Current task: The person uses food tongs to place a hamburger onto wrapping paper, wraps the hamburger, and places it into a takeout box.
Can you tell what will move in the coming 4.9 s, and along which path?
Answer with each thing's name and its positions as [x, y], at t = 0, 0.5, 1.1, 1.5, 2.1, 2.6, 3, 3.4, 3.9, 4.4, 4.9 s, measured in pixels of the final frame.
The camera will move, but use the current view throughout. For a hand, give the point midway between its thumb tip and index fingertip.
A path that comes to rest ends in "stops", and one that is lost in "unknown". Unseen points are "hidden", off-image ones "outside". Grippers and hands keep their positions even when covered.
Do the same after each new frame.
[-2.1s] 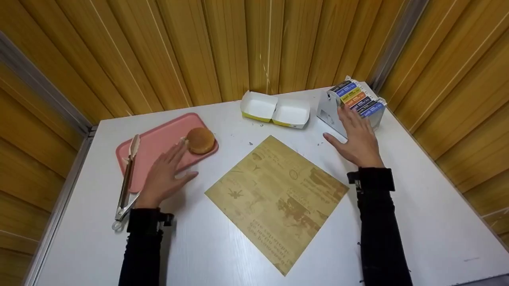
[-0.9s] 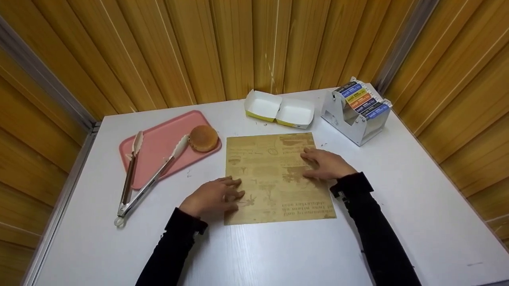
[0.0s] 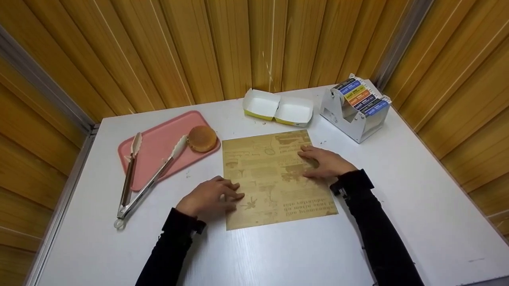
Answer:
metal tongs with white tips: [141, 180] [141, 180] [141, 180] [145, 171] [144, 172] [141, 170] [141, 155] [148, 150] [178, 140] [248, 148] [262, 156]
left hand: [243, 204] [244, 203] [214, 167] [154, 169] [148, 179] [145, 176] [146, 169] [152, 167] [183, 153] [252, 164] [267, 170]

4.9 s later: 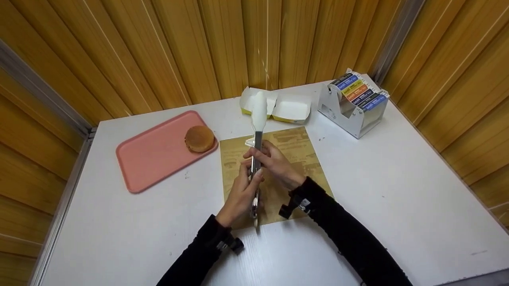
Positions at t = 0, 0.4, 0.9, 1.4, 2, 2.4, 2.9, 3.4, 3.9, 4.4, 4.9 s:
metal tongs with white tips: [257, 155] [260, 152] [271, 143] [272, 143] [298, 130] [312, 123] [307, 118] [246, 115] [227, 142] [230, 142] [233, 143]
left hand: [265, 168] [266, 170] [271, 179] [270, 177] [138, 165] [135, 181] [136, 184] [145, 183] stops
right hand: [254, 150] [259, 144] [271, 133] [273, 131] [302, 118] [311, 115] [304, 117] [253, 121] [235, 147] [237, 152] [240, 151]

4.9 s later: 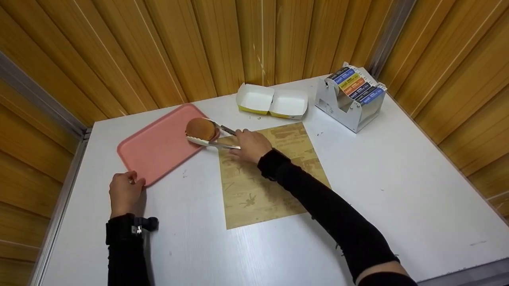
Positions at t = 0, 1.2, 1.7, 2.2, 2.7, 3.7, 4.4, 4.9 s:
metal tongs with white tips: [231, 141] [306, 151] [308, 166] [308, 169] [310, 172] [296, 113] [290, 118] [272, 133]
hamburger: [200, 130] [271, 139] [274, 157] [274, 161] stops
left hand: [145, 181] [144, 180] [144, 179] [145, 179] [144, 179] [156, 155] [225, 156] [250, 171]
right hand: [238, 148] [322, 162] [328, 180] [325, 182] [326, 184] [307, 129] [274, 127] [249, 152]

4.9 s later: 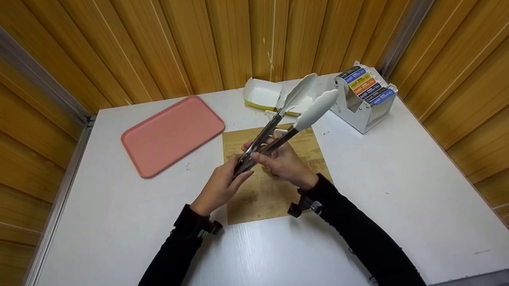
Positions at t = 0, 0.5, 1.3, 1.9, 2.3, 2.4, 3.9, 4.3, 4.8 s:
metal tongs with white tips: [280, 130] [246, 121] [154, 142] [153, 151] stops
left hand: [255, 167] [226, 154] [142, 165] [144, 172] [146, 172] [146, 172] [239, 162] [246, 160] [269, 165]
right hand: [255, 148] [269, 142] [312, 152] [312, 160] stops

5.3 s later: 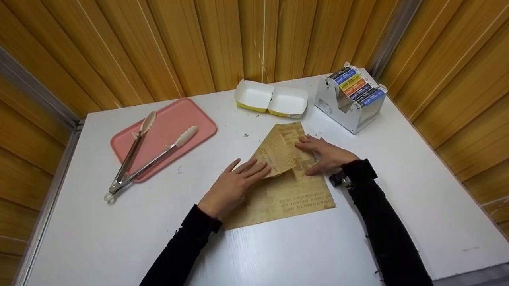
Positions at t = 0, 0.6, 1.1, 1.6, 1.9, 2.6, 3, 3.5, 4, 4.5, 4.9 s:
left hand: [260, 179] [260, 182] [268, 188] [272, 186] [280, 175] stops
right hand: [304, 160] [275, 159] [279, 158] [279, 164] [281, 166] [323, 180] [319, 186] [311, 176] [292, 162] [293, 163] [284, 152]

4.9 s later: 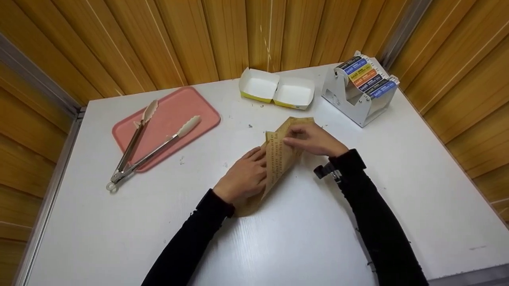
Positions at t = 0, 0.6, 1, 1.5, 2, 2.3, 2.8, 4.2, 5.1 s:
left hand: [276, 174] [275, 159] [278, 162] [276, 162] [277, 163] [278, 163] [276, 161] [288, 161] [291, 161]
right hand: [289, 145] [281, 141] [280, 143] [278, 142] [276, 142] [278, 139] [280, 135] [284, 136] [319, 130]

